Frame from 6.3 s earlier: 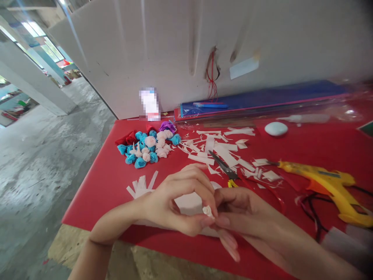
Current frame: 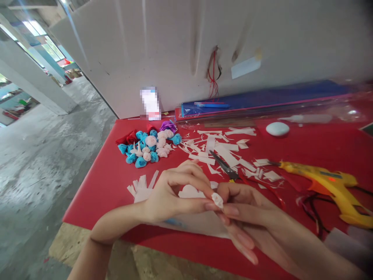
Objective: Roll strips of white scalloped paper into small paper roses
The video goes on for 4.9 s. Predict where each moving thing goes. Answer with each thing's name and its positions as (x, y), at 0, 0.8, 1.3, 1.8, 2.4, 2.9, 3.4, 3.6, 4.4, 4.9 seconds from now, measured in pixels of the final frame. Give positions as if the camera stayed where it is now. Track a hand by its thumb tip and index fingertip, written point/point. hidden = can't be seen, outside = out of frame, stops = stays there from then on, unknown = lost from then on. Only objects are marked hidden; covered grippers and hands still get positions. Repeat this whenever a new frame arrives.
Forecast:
small white paper rosebud: (217, 201) (214, 196) (210, 194) (210, 193) (210, 203) (203, 191) (199, 233) stops
left hand: (221, 211)/(216, 206) (221, 207)/(215, 198) (216, 202)/(211, 198) (217, 203)/(210, 200) (217, 208)/(210, 208) (192, 186)/(197, 185) (173, 191)/(174, 192) (173, 191)/(174, 194) (173, 186)/(172, 187) (177, 190)/(174, 188)
right hand: (218, 204)/(221, 203) (216, 202)/(222, 207) (211, 203)/(221, 206) (216, 204)/(215, 204) (211, 203)/(215, 216) (204, 196)/(210, 202) (204, 223)/(201, 236) (206, 222)/(202, 236) stops

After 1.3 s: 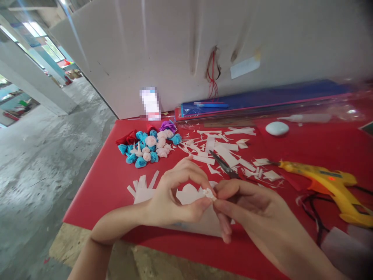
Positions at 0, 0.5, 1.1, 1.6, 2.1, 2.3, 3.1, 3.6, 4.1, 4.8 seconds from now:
small white paper rosebud: (209, 194) (209, 193) (209, 202) (203, 191) (199, 233) (200, 234) (201, 235) (202, 234) (193, 226) (184, 224)
left hand: (215, 202)/(210, 198) (216, 203)/(209, 199) (216, 207)/(209, 207) (191, 186)/(197, 185) (173, 191)/(174, 192) (173, 191)/(174, 194) (172, 186)/(172, 187) (176, 190)/(174, 188) (178, 191)/(170, 189) (175, 197)/(170, 199)
right hand: (211, 202)/(221, 206) (215, 203)/(214, 204) (210, 202)/(214, 215) (204, 195)/(209, 202) (204, 223)/(201, 236) (206, 222)/(201, 235) (209, 222)/(200, 233) (208, 223)/(202, 235) (198, 211)/(196, 226) (192, 215)/(188, 229)

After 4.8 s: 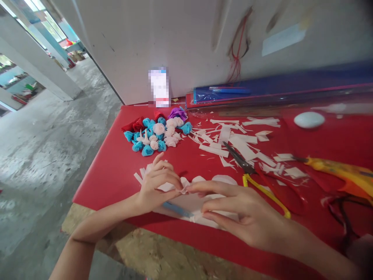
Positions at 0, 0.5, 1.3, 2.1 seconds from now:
small white paper rosebud: (195, 217) (203, 216) (199, 195) (201, 181)
left hand: (187, 189)/(180, 190) (186, 179)/(184, 183) (182, 182)/(183, 183) (182, 184)/(186, 182)
right hand: (205, 208)/(199, 222) (208, 209)/(207, 216) (202, 194)/(203, 197) (204, 183)/(204, 186)

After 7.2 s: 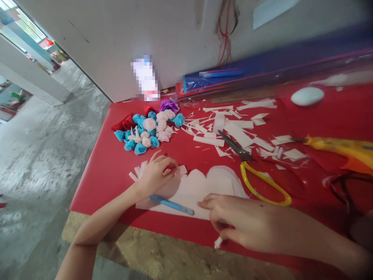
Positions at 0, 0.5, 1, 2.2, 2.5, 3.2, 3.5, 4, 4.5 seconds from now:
small white paper rosebud: (218, 243) (193, 199) (188, 198) (223, 187) (231, 228) (240, 218) (225, 187) (214, 171) (212, 166)
white paper petal: (182, 170) (181, 168) (181, 170) (188, 155) (183, 167) (199, 157) (216, 172) (217, 164) (217, 163)
left hand: (172, 168)/(176, 170) (174, 168)/(179, 166) (174, 171)/(179, 168) (180, 170)/(184, 165) (183, 178)/(185, 172) (197, 149)/(196, 156) (209, 158)/(208, 164) (215, 159)/(211, 166) (216, 174)/(218, 164)
right hand: (222, 223)/(223, 234) (195, 194)/(198, 201) (190, 194)/(194, 199) (222, 185)/(223, 186) (226, 219)/(227, 222) (239, 207)/(241, 216) (227, 183)/(228, 190) (218, 173)/(218, 178) (217, 171)/(226, 183)

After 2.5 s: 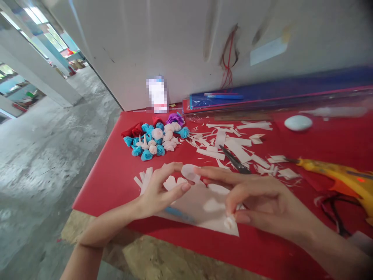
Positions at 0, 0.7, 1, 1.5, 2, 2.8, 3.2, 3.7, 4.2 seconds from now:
small white paper rosebud: (229, 222) (237, 214) (226, 190) (217, 177) (215, 173) (214, 175) (212, 172) (212, 171) (224, 171)
white paper petal: (191, 173) (205, 164) (219, 178) (219, 171) (219, 171) (218, 173) (217, 170) (217, 171) (227, 172)
left hand: (189, 182)/(191, 178) (203, 158)/(203, 163) (213, 166)/(212, 171) (218, 167)/(214, 173) (218, 180)/(220, 171) (219, 179)/(216, 173) (220, 180)/(216, 172) (220, 180)/(216, 172) (213, 172)/(220, 166)
right hand: (225, 215)/(226, 218) (236, 205)/(237, 212) (227, 187)/(228, 193) (220, 179)/(220, 184) (219, 178)/(226, 189) (215, 181)/(221, 180) (217, 183)/(221, 180) (218, 181)/(221, 180) (228, 183)/(229, 186)

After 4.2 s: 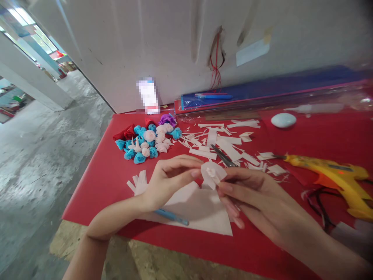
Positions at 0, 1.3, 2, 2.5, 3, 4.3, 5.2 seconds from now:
small white paper rosebud: (211, 173) (209, 188) (208, 191) (209, 195) (209, 197) (205, 205) (205, 192)
white paper petal: (214, 173) (213, 186) (211, 187) (212, 189) (211, 190) (211, 206) (209, 193)
left hand: (201, 174)/(208, 168) (203, 192)/(204, 180) (196, 189)/(202, 196) (195, 193)/(200, 201) unknown
right hand: (215, 186)/(217, 188) (207, 200)/(220, 203) (207, 198)/(226, 208) (215, 201)/(222, 209) (214, 206)/(223, 207) (210, 220)/(222, 218) (213, 199)/(221, 206)

